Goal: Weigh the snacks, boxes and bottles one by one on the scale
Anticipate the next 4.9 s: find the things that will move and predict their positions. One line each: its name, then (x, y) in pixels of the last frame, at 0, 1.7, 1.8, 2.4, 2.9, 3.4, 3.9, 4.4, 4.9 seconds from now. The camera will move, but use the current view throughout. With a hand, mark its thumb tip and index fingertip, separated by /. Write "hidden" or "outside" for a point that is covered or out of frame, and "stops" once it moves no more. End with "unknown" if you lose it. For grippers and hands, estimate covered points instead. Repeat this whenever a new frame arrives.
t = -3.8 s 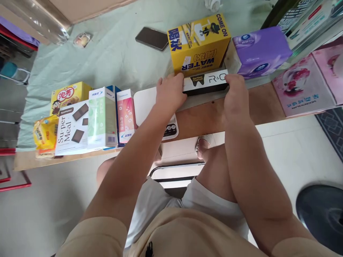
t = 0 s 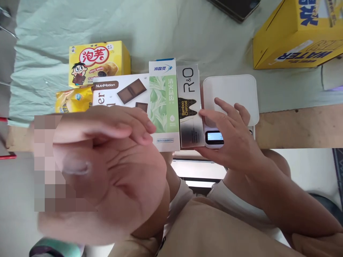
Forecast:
R&O charcoal toothpaste box: (190, 106) (239, 114) stops
yellow COME ON WATER box: (299, 34) (335, 13) (334, 16) (316, 31) outside (292, 77) (278, 78) stops
left hand: (76, 137)/(123, 141) (318, 15)/(335, 17) outside (302, 5)/outside unknown

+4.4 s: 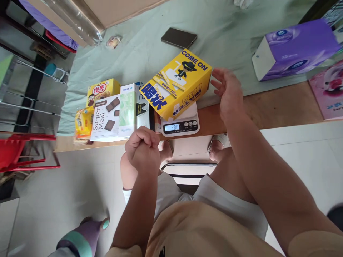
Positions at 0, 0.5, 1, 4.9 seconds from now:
yellow COME ON WATER box: (176, 85) (176, 85) (174, 83) (122, 70)
left hand: (155, 141)/(149, 146) (158, 134)/(155, 134) (151, 110)/(157, 101) (262, 95)/(262, 95)

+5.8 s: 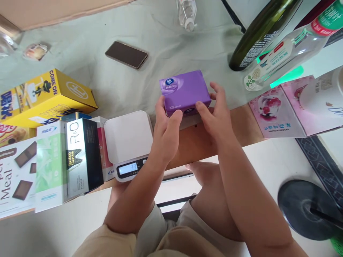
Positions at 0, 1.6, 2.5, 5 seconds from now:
purple tissue pack: (185, 93) (163, 123) (149, 126) (97, 88)
cream Dove jar: (325, 95) hidden hidden outside
left hand: (179, 109)/(167, 95) outside/(35, 155) (71, 157)/(96, 143) unknown
right hand: (195, 103)/(205, 87) (163, 127)/(158, 122) (138, 167)/(138, 119) outside

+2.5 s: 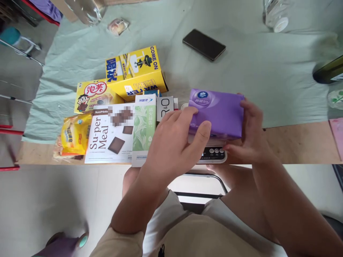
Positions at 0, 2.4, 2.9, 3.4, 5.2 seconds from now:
purple tissue pack: (217, 114) (180, 67) stops
cream Dove jar: hidden outside outside (211, 117) (211, 123)
right hand: (218, 148)/(237, 103) outside unknown

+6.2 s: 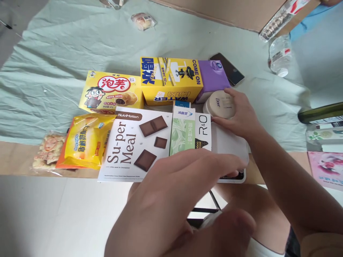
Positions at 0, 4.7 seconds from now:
cream Dove jar: (220, 107) (226, 102)
right hand: (208, 120)/(219, 90) outside/(318, 217)

